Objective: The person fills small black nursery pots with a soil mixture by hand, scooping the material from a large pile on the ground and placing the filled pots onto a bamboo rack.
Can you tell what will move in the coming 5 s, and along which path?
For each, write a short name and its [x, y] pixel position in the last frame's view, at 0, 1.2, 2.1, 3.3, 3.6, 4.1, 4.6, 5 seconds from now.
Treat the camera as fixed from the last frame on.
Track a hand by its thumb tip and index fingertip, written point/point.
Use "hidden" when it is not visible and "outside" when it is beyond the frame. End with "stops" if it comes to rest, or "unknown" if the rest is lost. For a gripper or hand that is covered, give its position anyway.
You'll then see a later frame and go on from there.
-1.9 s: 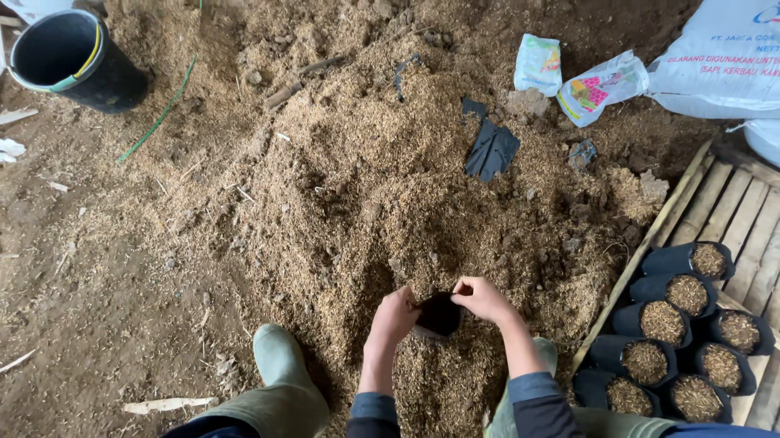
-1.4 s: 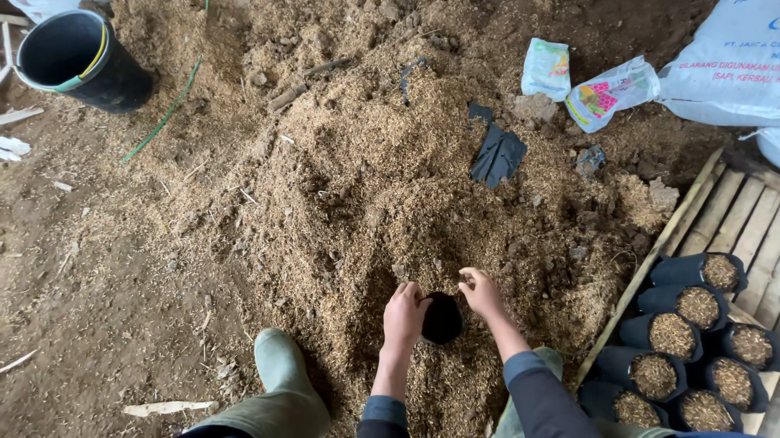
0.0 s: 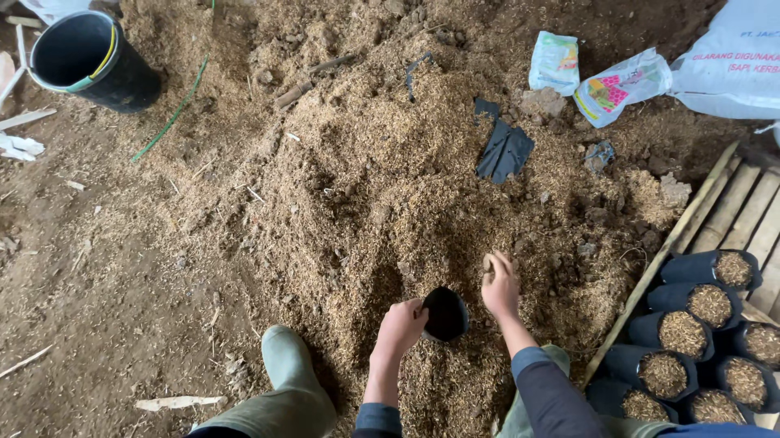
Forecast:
left hand: [429, 315]/[422, 320] [423, 316]/[418, 320] [426, 316]/[420, 320] [429, 321]/[422, 327] [427, 329]/[418, 332] [431, 334]/[423, 336] [427, 325]/[419, 330] [428, 322]/[424, 328]
right hand: [489, 275]/[487, 259] [469, 271]/[476, 268] [483, 282]/[500, 284] [446, 308]/[464, 295] [464, 319]/[471, 316] [454, 311]/[459, 304] [473, 304]/[475, 290] [465, 304]/[475, 301]

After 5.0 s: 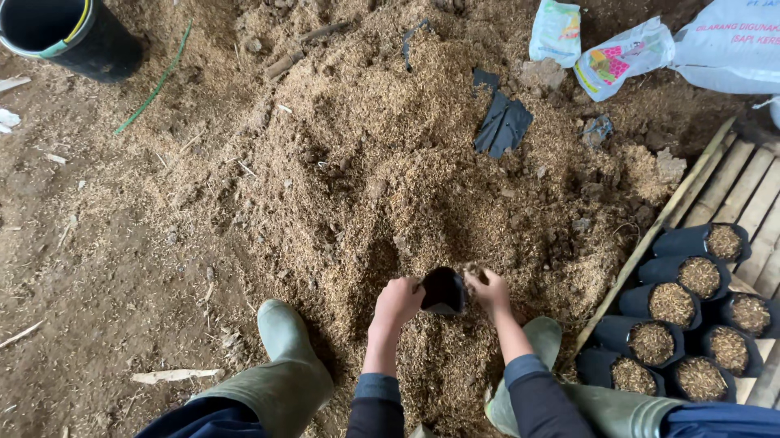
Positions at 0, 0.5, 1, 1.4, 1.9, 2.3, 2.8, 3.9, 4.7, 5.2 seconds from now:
right hand: [461, 275]/[471, 273] [494, 234]/[489, 257] [455, 240]/[455, 272] [435, 262]/[441, 282] [456, 278]/[453, 270] [456, 282]/[455, 275] [441, 311]/[464, 296] [486, 246]/[481, 250] [434, 252]/[441, 279] [455, 291]/[459, 291]

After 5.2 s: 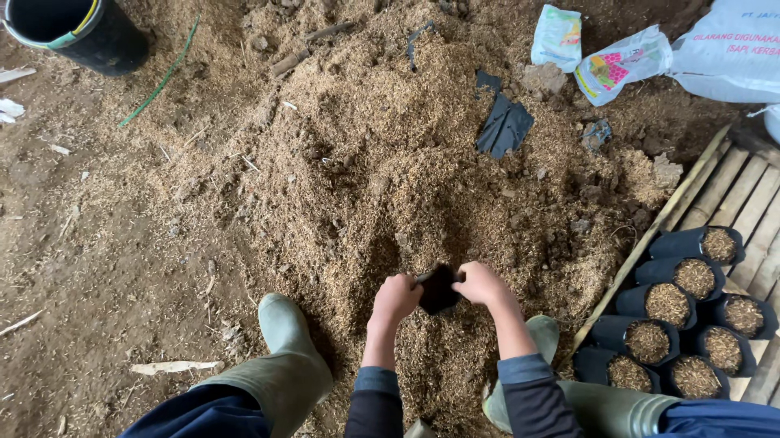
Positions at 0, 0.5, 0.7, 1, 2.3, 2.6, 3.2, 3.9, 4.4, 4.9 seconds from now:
right hand: [456, 287]/[460, 288] [466, 250]/[463, 261] [454, 287]/[455, 268] [455, 289]/[458, 279] [453, 238]/[454, 270] [443, 248]/[444, 279] [474, 208]/[477, 200] [460, 199]/[461, 198] [490, 205]/[486, 224] [463, 241]/[459, 263]

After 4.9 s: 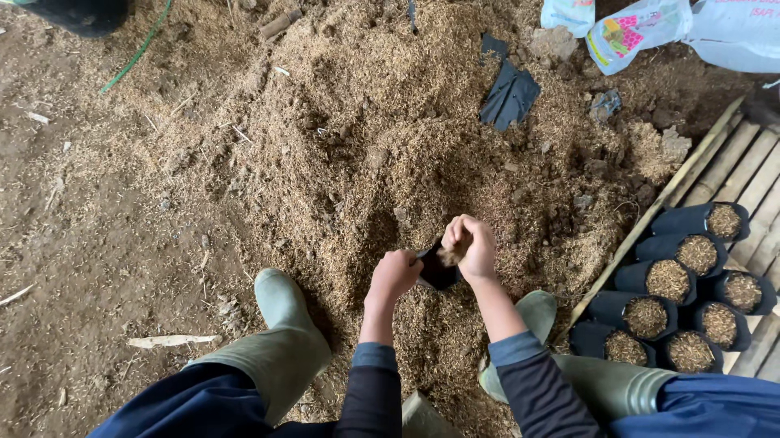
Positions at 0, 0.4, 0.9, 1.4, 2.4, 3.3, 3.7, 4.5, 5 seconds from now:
right hand: [465, 218]/[460, 240] [444, 244]/[437, 249] [459, 265]/[462, 266] [460, 266]/[471, 257] [481, 212]/[500, 198] [436, 204]/[450, 190] [481, 184]/[484, 190] [479, 214]/[475, 216] [502, 197]/[492, 224]

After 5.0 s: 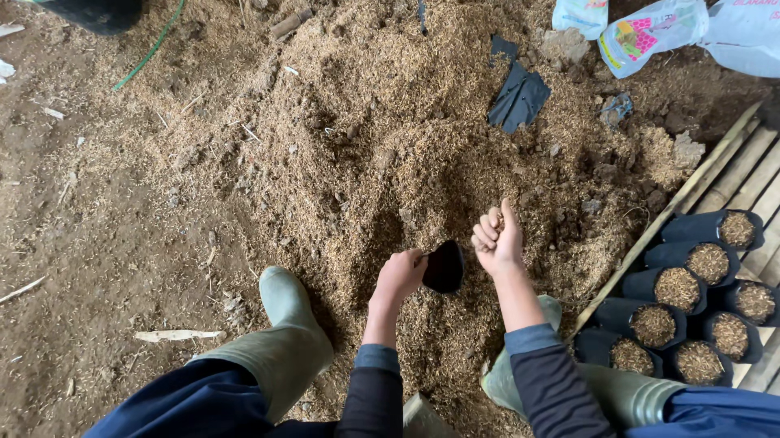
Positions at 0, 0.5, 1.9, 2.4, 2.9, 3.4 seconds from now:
right hand: [508, 199]/[497, 226] [473, 210]/[468, 240] [464, 268]/[471, 270] [473, 222]/[471, 225] [444, 180]/[466, 157] [475, 172]/[475, 176]

